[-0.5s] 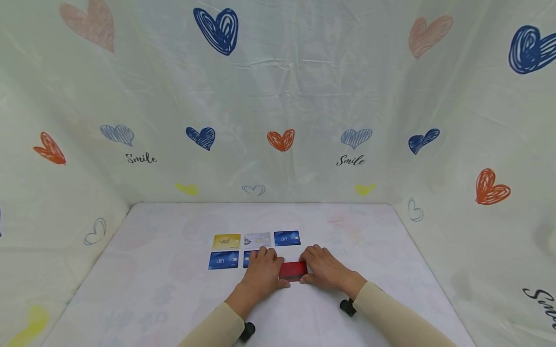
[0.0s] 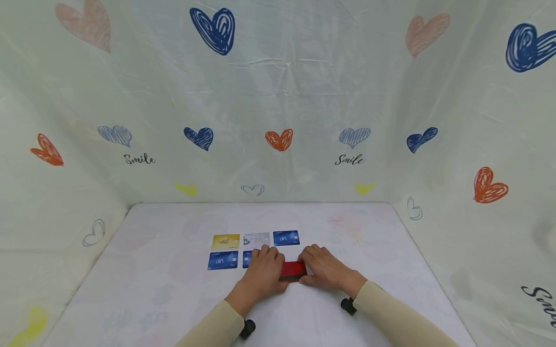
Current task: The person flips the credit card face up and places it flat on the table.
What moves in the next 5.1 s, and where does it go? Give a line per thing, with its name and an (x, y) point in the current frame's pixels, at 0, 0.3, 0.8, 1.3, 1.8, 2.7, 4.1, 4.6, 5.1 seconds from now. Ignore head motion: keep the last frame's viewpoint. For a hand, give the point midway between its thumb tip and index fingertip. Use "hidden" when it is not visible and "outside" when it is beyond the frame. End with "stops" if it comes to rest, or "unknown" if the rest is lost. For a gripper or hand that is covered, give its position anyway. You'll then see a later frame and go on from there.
red credit card: (293, 270) (292, 265) (289, 255) (289, 254) (287, 254) (281, 255) (292, 258) stops
left hand: (283, 276) (283, 270) (281, 258) (287, 257) (287, 259) (277, 259) stops
right hand: (298, 275) (297, 270) (294, 261) (287, 260) (284, 259) (288, 259) (298, 261) stops

